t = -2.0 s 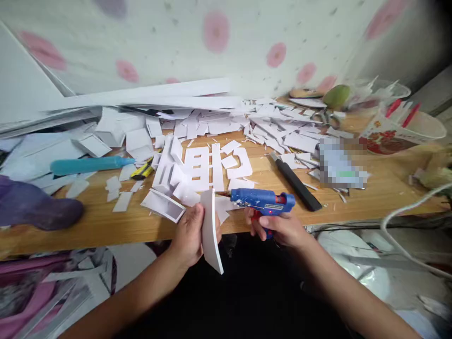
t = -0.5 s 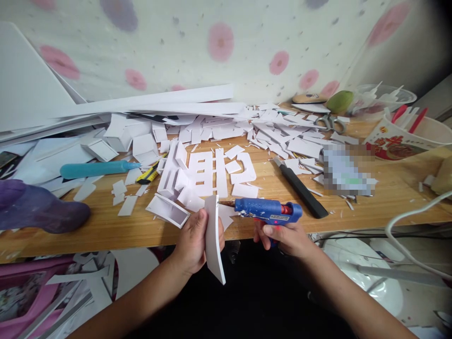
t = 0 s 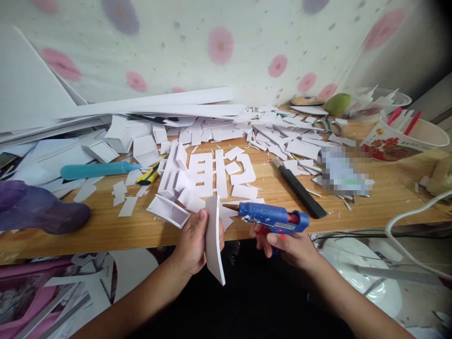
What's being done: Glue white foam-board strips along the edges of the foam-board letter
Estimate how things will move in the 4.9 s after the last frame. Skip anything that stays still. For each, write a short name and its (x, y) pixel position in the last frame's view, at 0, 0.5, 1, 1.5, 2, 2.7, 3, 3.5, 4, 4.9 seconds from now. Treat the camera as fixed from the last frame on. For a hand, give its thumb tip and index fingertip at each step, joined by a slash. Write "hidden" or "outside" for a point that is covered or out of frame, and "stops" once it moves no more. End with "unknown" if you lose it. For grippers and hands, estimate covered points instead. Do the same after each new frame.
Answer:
blue hot glue gun: (276, 218) (275, 227) (276, 227) (276, 230) (277, 232) (275, 236) (276, 240) (277, 250) (279, 257) (278, 256)
right hand: (265, 239)/(257, 232) (263, 245)/(260, 243) (262, 243)/(264, 252) (261, 245)/(262, 254) (263, 252)/(258, 246) (261, 255)/(261, 254) (261, 260)/(265, 261) (263, 269)/(270, 274) (259, 276)/(268, 278) (261, 277)/(270, 282)

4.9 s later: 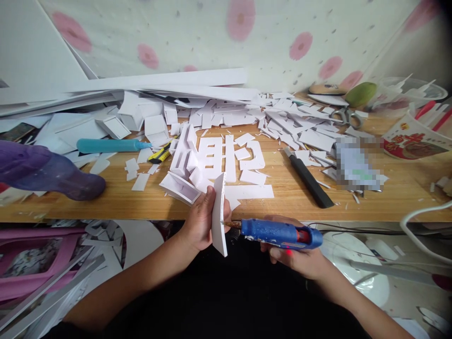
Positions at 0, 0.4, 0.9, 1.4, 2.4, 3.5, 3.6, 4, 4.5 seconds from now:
blue hot glue gun: (285, 234) (285, 239) (285, 236) (285, 240) (290, 249) (291, 236) (291, 237) (291, 243) (294, 248)
left hand: (213, 184)/(219, 212) (213, 184)/(218, 214) (215, 184)/(220, 213) (214, 185)/(218, 213) (221, 182)/(219, 207) (224, 180)/(223, 205) stops
right hand: (268, 249)/(273, 256) (266, 252)/(273, 257) (268, 251)/(273, 256) (267, 254)/(280, 260) (274, 261)/(287, 264) (272, 250)/(278, 252) (271, 251)/(279, 254) (273, 255)/(289, 256) (277, 259)/(290, 262)

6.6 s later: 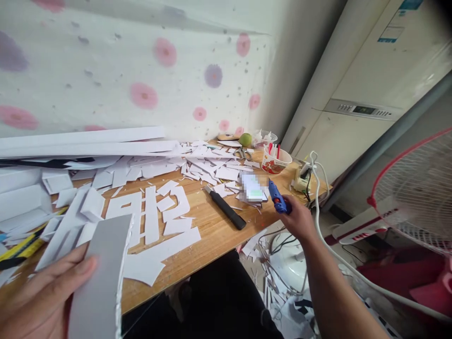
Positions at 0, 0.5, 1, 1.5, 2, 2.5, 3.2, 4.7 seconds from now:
curved white foam-board strip: hidden hidden (133, 241) (135, 255) (126, 259) (137, 231) (138, 254) (120, 271)
right hand: (278, 209)/(277, 199) (285, 203)/(286, 196) (256, 214)/(257, 205) (157, 251)/(163, 257) (157, 259)/(147, 261) (123, 284)/(129, 244) (154, 261)/(145, 259) (140, 278)/(138, 273)

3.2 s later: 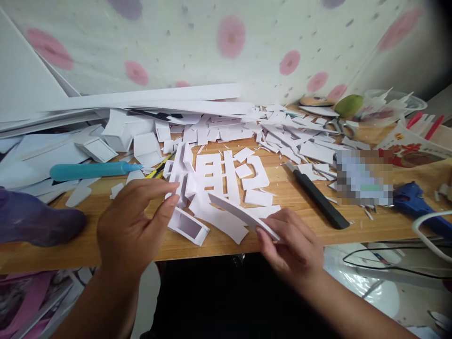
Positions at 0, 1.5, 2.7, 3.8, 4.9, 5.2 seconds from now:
curved white foam-board strip: (244, 216) (219, 220) stops
left hand: (170, 201)/(178, 191) (191, 206)/(197, 208) (191, 206)/(195, 210) (187, 208)/(194, 209) stops
right hand: (258, 228)/(256, 225) (236, 233)/(234, 228) (247, 244)/(240, 242) (248, 242)/(241, 236) (247, 244)/(239, 237) (245, 245)/(240, 239)

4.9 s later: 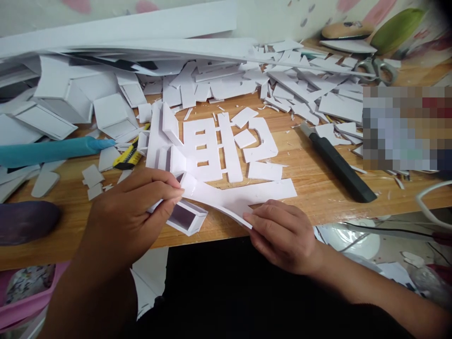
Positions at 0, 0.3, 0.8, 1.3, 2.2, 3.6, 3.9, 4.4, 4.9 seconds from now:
curved white foam-board strip: (216, 205) (220, 206) (221, 207) (221, 205) (218, 196) (211, 203) (212, 199) (212, 194) (201, 193)
right hand: (252, 229)/(243, 222) (250, 230)/(243, 225) (248, 231)/(242, 228) (248, 232)/(242, 229) (261, 231)/(247, 220) (235, 227)/(227, 222) (236, 233)/(224, 218) (236, 228)/(222, 219) (230, 231)/(219, 215)

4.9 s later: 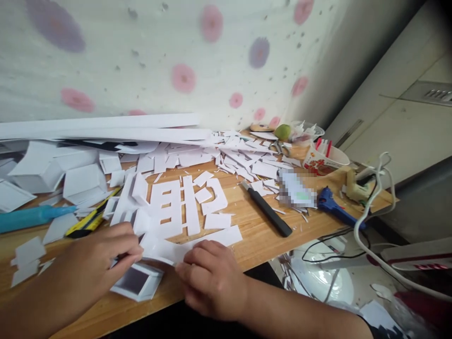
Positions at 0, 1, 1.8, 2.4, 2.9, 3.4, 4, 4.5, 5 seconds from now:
blue hot glue gun: (333, 205) (333, 205) (333, 205) (333, 205) (329, 201) (340, 202) (210, 247) (193, 237) (190, 240)
curved white foam-board strip: (165, 253) (176, 250) (178, 256) (176, 258) (162, 254) (166, 260) (174, 274) (167, 274) (167, 274)
white foam-board letter: (174, 220) (174, 220) (174, 220) (174, 220) (174, 220) (177, 222) (182, 224) (176, 220) (176, 220)
left hand: (138, 248)/(132, 266) (139, 250)/(133, 267) (114, 253)/(124, 250) (127, 278)/(133, 262) unknown
right hand: (183, 287)/(174, 271) (183, 286)/(163, 265) (187, 292)/(182, 248) (195, 290)/(188, 262) (331, 209)/(330, 195) (340, 218)/(344, 202) (212, 269)/(212, 273) (186, 258)/(189, 256) (186, 257)/(184, 258)

